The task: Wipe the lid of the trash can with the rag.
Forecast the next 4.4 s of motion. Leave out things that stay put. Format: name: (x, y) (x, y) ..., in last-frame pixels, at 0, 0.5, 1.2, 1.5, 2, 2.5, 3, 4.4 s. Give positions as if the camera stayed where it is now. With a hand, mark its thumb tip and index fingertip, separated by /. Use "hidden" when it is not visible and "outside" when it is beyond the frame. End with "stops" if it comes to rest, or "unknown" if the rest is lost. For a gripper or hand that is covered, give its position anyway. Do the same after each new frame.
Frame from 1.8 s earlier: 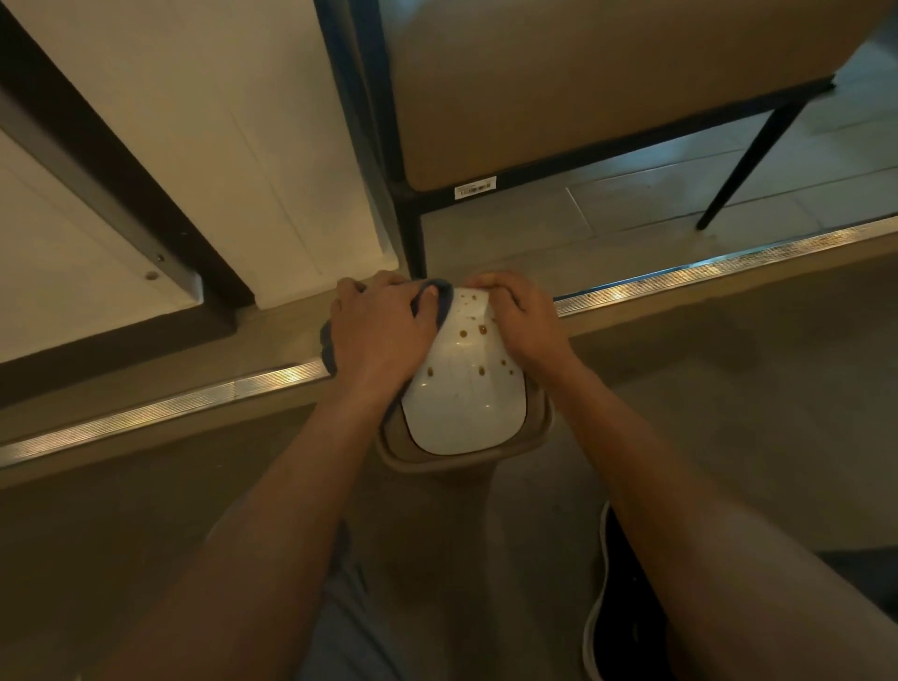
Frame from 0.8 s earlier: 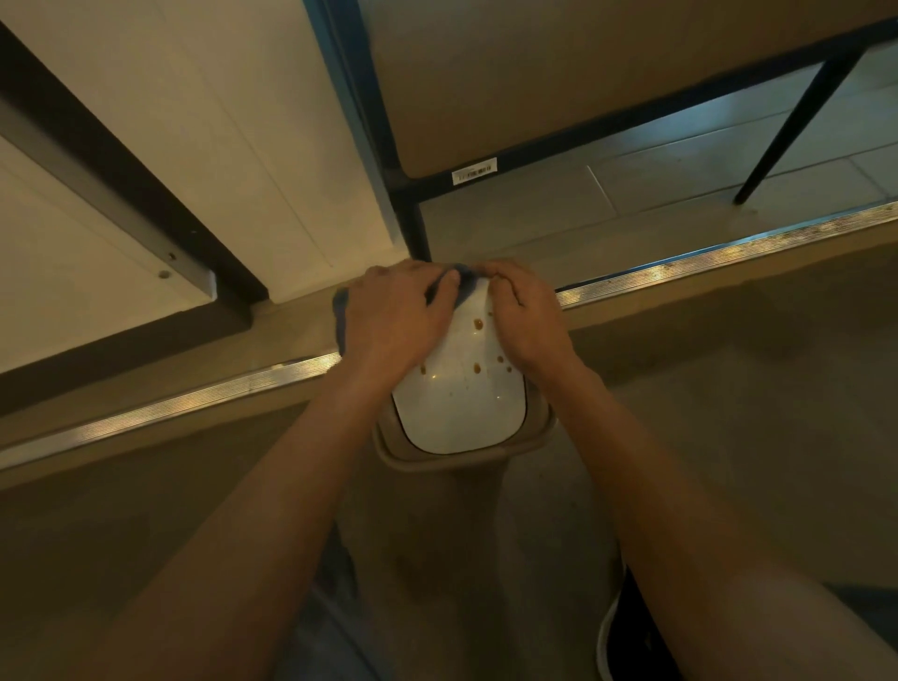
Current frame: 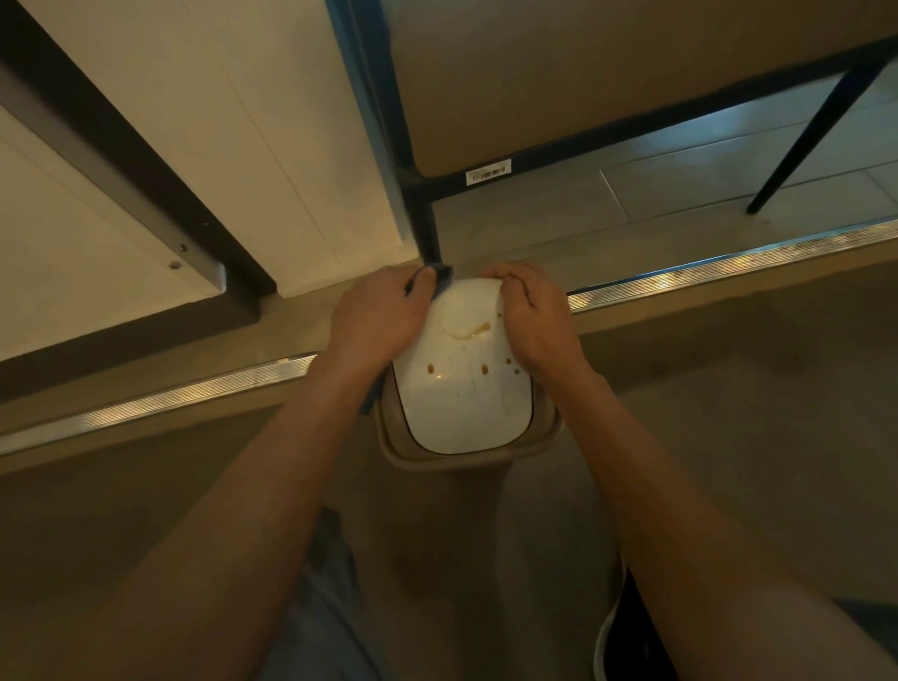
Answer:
blue rag: (421, 288) (430, 279) (412, 305) (392, 306) (396, 300) (385, 301) (397, 295) (429, 366)
left hand: (428, 262)/(433, 278) (426, 268)/(434, 272) (450, 339)/(448, 295) (429, 271)/(425, 272) (440, 270)/(435, 269) (468, 264)/(457, 270) (449, 294)/(451, 272) (485, 365)/(497, 339)

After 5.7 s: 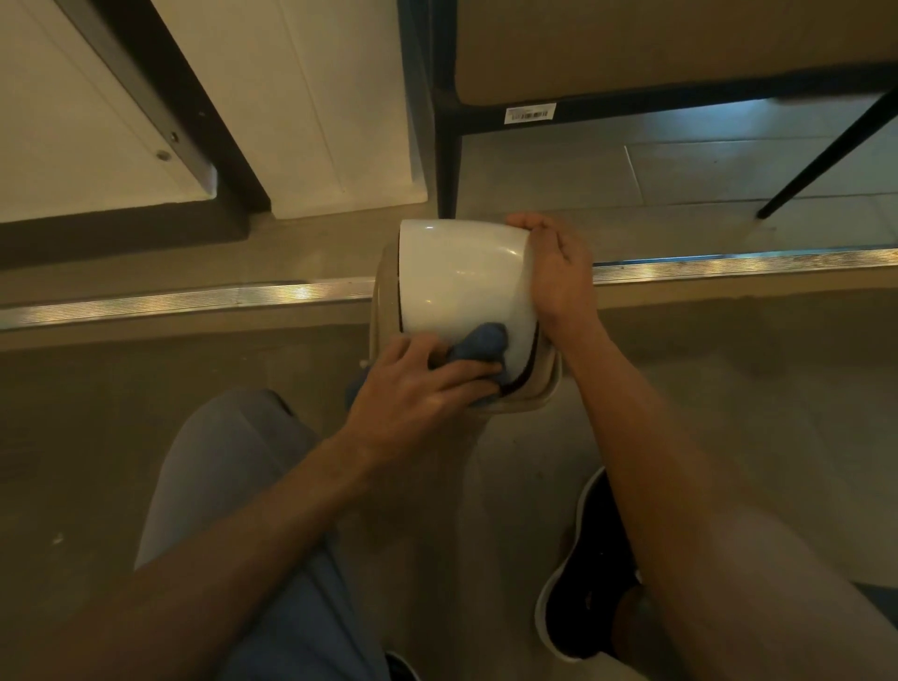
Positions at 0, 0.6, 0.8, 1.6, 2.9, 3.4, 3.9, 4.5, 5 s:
blue rag: (456, 358) (427, 353) (423, 362) (414, 293) (442, 305) (476, 291) (450, 295) (483, 285) (477, 284)
left hand: (475, 388)/(498, 369) (435, 399)/(445, 384) (460, 400)/(468, 386) (430, 303)/(443, 278) (458, 209)/(438, 219) (423, 214)/(434, 216) (401, 234)/(428, 219) (399, 228)/(421, 218) (397, 225)/(420, 218)
right hand: (537, 233)/(510, 226) (536, 230)/(508, 225) (538, 230)/(511, 225) (538, 231)/(513, 224) (556, 218)/(550, 196) (586, 219)/(581, 200) (476, 231)/(485, 207) (495, 219)/(483, 214) (501, 206)/(516, 222)

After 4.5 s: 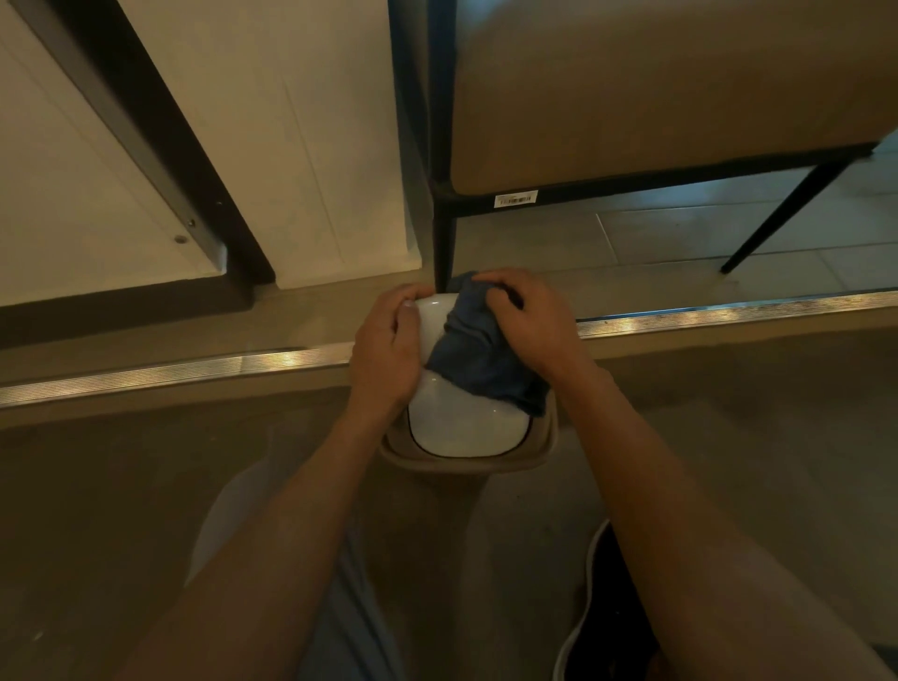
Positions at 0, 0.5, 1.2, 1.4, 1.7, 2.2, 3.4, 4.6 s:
blue rag: (484, 348) (477, 347) (492, 364) (481, 349) (468, 353) (478, 348) (491, 350) (492, 346)
left hand: (407, 301)/(425, 291) (405, 299)/(424, 290) (408, 302)/(422, 289) (408, 302)/(422, 291) (407, 302)/(422, 291) (420, 298)/(430, 292) (434, 295)/(439, 282) (433, 298)/(438, 284)
right hand: (492, 290)/(480, 284) (497, 278)/(509, 289) (520, 313)/(531, 291) (490, 284)/(492, 293) (489, 299)/(499, 286) (469, 278)/(483, 304) (494, 292)/(495, 288) (494, 277)/(498, 294)

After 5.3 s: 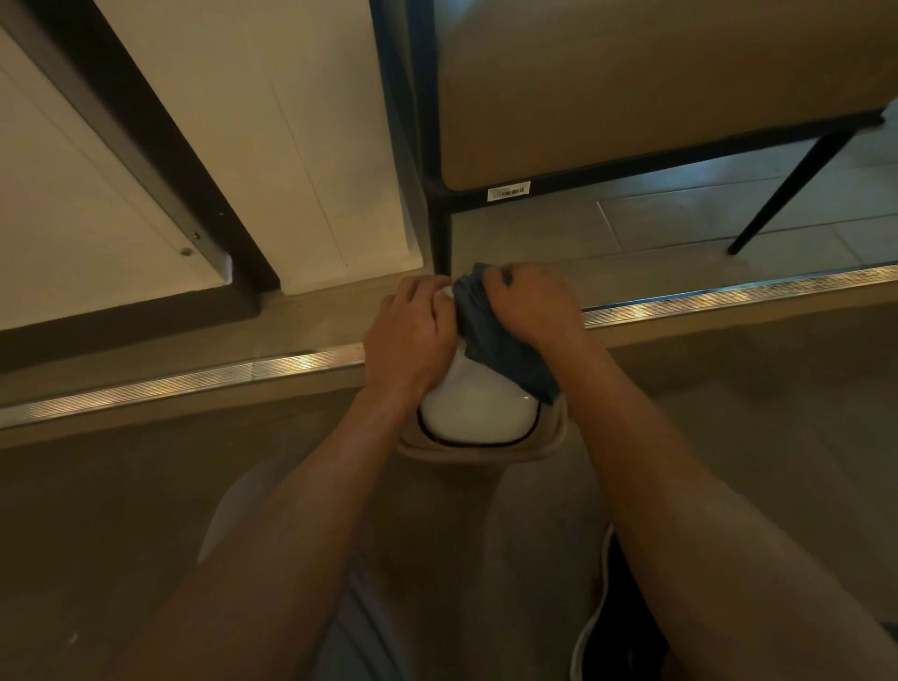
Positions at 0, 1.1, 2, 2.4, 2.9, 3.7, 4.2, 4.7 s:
blue rag: (494, 334) (501, 335) (518, 345) (500, 323) (516, 344) (524, 340) (539, 391) (531, 384)
right hand: (495, 268)/(498, 294) (510, 306)/(516, 282) (536, 328)/(553, 303) (511, 272)/(509, 295) (541, 326)/(557, 306) (552, 313)/(543, 313) (563, 390)/(546, 390) (564, 364)/(541, 371)

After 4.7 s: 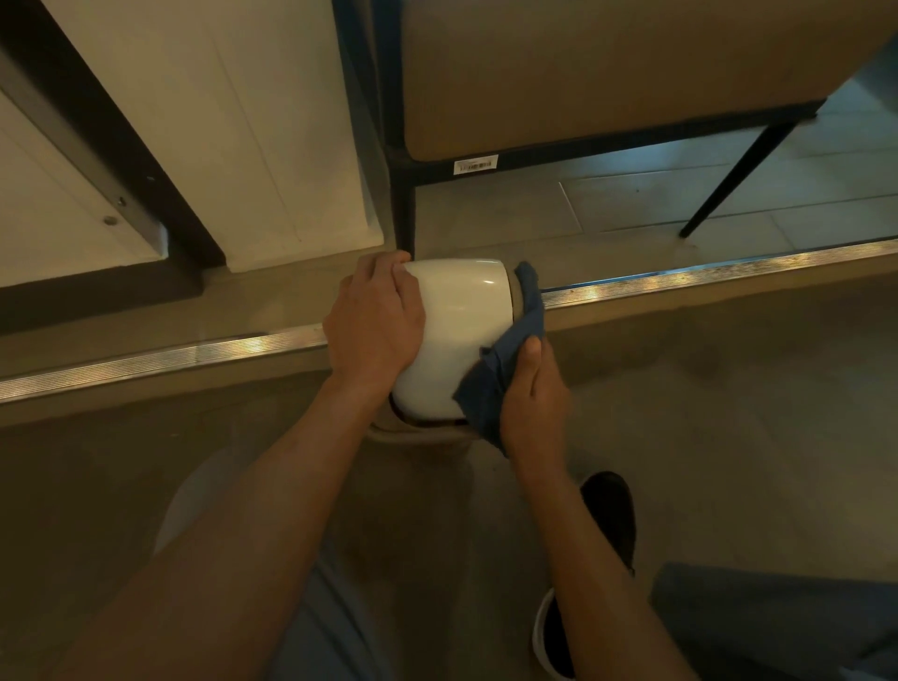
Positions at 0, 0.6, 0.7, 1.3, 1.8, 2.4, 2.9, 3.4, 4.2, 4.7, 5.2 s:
blue rag: (500, 365) (520, 403) (517, 420) (524, 436) (538, 378) (539, 356) (536, 365) (539, 428) (464, 293) (303, 205) (443, 252)
left hand: (398, 268)/(399, 259) (394, 265)/(396, 256) (395, 266)/(397, 256) (398, 267)/(399, 258) (399, 268)/(398, 256) (402, 268)/(403, 257) (401, 269)/(402, 256) (399, 265)/(402, 256) (455, 237)/(466, 260) (284, 138)/(284, 129) (427, 244)/(431, 263)
right hand: (533, 344)/(509, 351) (540, 370)/(526, 377) (539, 386)/(527, 389) (538, 394)/(530, 396) (532, 349)/(525, 351) (527, 315)/(521, 322) (529, 323)/(525, 331) (548, 383)/(542, 391) (455, 302)/(461, 253) (468, 271)/(462, 259) (474, 274)/(467, 257)

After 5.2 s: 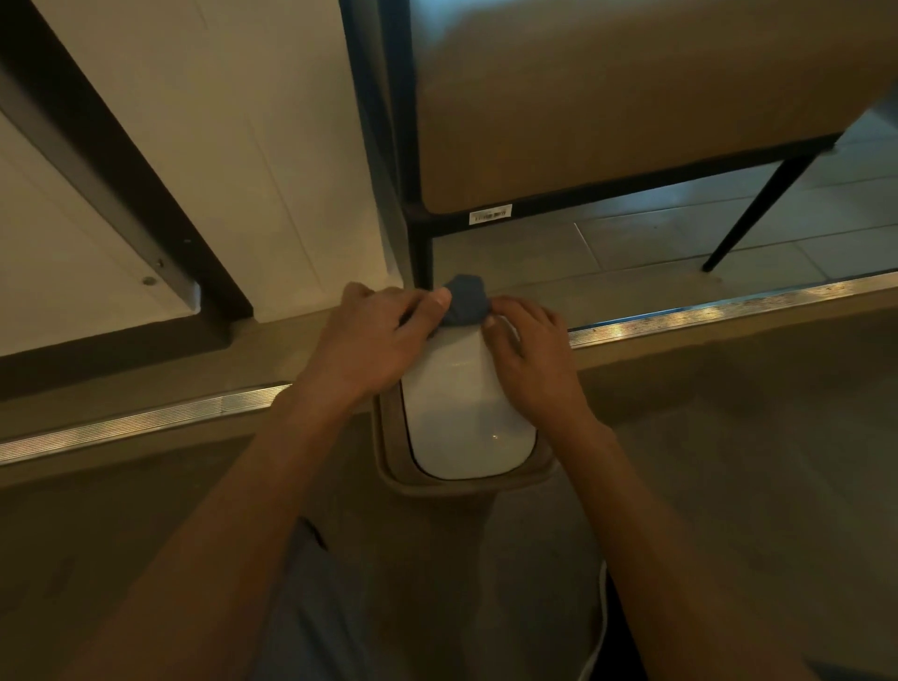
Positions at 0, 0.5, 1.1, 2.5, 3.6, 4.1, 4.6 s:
blue rag: (460, 300) (502, 295) (486, 298) (380, 401) (370, 418) (422, 500) (445, 508)
left hand: (444, 294)/(448, 311) (490, 297)/(474, 315) (481, 297)/(468, 321) (417, 425)/(382, 388) (385, 440)/(380, 423) (423, 478)/(369, 469) (426, 486)/(386, 491)

